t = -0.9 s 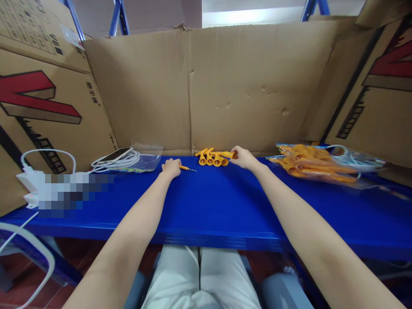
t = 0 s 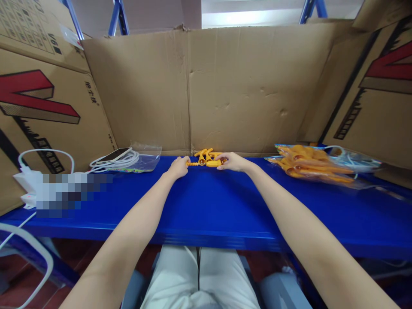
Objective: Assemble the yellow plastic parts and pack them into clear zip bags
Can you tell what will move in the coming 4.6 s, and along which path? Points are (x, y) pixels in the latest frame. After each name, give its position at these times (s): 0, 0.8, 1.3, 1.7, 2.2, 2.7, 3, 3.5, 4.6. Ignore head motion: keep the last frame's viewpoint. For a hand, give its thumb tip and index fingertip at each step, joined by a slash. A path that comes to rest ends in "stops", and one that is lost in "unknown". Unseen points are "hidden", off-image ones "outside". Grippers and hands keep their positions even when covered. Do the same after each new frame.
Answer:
yellow plastic nozzle with thin striped tip: (192, 164) (196, 165) (196, 163) (195, 162) (196, 163) (195, 163) (195, 163) (196, 163) (193, 155)
yellow plastic tube: (214, 163) (214, 164) (214, 162) (214, 161) (215, 162) (213, 162) (213, 162) (214, 161) (209, 152)
left hand: (186, 166)/(189, 164) (195, 169)/(197, 165) (196, 167)/(197, 163) (195, 167)/(196, 164) (196, 167)/(197, 162) (198, 168)/(195, 162) (200, 167)/(195, 162) (201, 167)/(196, 161) (194, 162)/(194, 151)
right hand: (217, 169)/(214, 161) (216, 159)/(217, 162) (217, 154)/(218, 167) (217, 156)/(215, 165) (218, 153)/(219, 169) (216, 161)/(215, 162) (216, 159)/(217, 165) (217, 153)/(217, 167) (212, 153)/(214, 148)

